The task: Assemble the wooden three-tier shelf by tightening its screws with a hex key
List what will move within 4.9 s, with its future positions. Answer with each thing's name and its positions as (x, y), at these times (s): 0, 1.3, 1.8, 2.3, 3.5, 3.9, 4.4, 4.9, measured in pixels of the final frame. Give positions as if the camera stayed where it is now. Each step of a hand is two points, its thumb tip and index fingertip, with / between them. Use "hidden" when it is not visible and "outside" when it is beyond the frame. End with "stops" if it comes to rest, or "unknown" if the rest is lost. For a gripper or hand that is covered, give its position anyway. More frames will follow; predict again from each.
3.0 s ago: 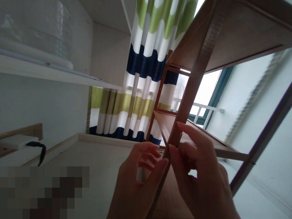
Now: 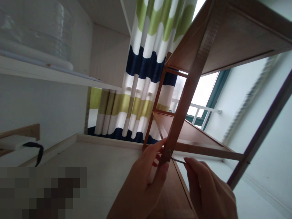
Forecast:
metal L-shaped hex key: (178, 161) (160, 143) (178, 157) (171, 162) (160, 138) (177, 154) (175, 161) (169, 157)
right hand: (188, 173)/(187, 162) (165, 146)/(159, 142) (189, 160)/(187, 157) (174, 177)/(172, 172) (161, 144)/(162, 134) (185, 151)/(184, 153) (185, 172)/(180, 162) (169, 172)/(166, 177)

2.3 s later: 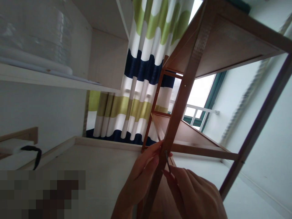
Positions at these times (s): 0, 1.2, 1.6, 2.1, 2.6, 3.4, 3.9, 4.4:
metal L-shaped hex key: (168, 163) (156, 140) (172, 155) (171, 162) (166, 158) (161, 145) (171, 158) (174, 165)
right hand: (171, 177)/(169, 173) (157, 146)/(158, 136) (180, 152)/(180, 154) (181, 172)/(176, 163) (165, 173)/(163, 178) (163, 147)/(170, 153) (181, 161)/(182, 151) (179, 182)/(178, 167)

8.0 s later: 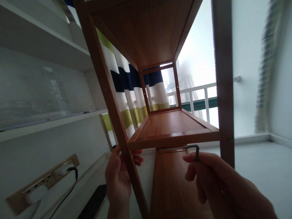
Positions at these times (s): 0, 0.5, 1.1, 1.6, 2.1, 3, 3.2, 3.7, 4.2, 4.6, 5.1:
metal L-shaped hex key: hidden hidden (255, 148) (242, 148) (241, 147) (241, 146) (240, 147) (236, 150) (233, 147) (231, 146) (218, 151)

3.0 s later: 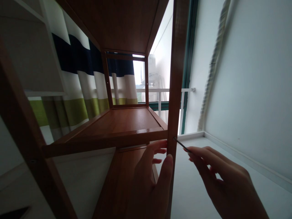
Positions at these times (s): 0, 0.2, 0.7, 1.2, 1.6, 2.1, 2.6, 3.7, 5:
metal L-shaped hex key: (182, 145) (181, 146) (178, 149) (176, 146) (174, 146) (163, 152) (163, 150) (168, 139) (188, 131)
left hand: (172, 153)/(170, 145) (171, 155)/(171, 144) (172, 155)/(169, 143) (162, 151)/(163, 144) (165, 160)/(166, 164) (157, 157)/(158, 174) (156, 156)/(159, 168) (161, 155)/(162, 144) (168, 154)/(174, 141)
right hand: (193, 159)/(187, 155) (192, 162)/(184, 158) (179, 163)/(183, 168) (172, 163)/(171, 166) (169, 161)/(170, 166) (167, 161)/(164, 156) (173, 158)/(167, 153) (175, 151)/(174, 148) (185, 150)/(179, 143)

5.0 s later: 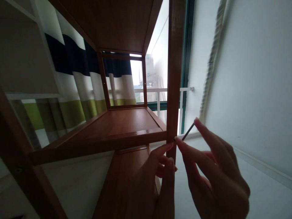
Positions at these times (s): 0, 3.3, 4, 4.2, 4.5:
metal L-shaped hex key: (188, 132) (166, 139) (189, 131) stops
left hand: (167, 157)/(173, 142) (165, 161)/(168, 147) (170, 158)/(164, 149) stops
right hand: (185, 152)/(179, 145) (177, 158)/(172, 151) (186, 156)/(178, 143) (183, 157)/(177, 145) (185, 151)/(181, 140)

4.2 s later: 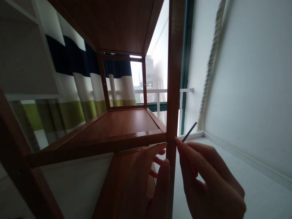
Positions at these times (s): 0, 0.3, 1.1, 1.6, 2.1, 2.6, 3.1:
metal L-shaped hex key: (189, 133) (189, 133) (186, 153) (184, 154) stops
right hand: (183, 159)/(177, 147) (185, 153)/(181, 141) (181, 151)/(181, 150) (175, 152)/(178, 150) (172, 151)/(176, 148) (171, 150)/(177, 145) (175, 147)/(177, 145)

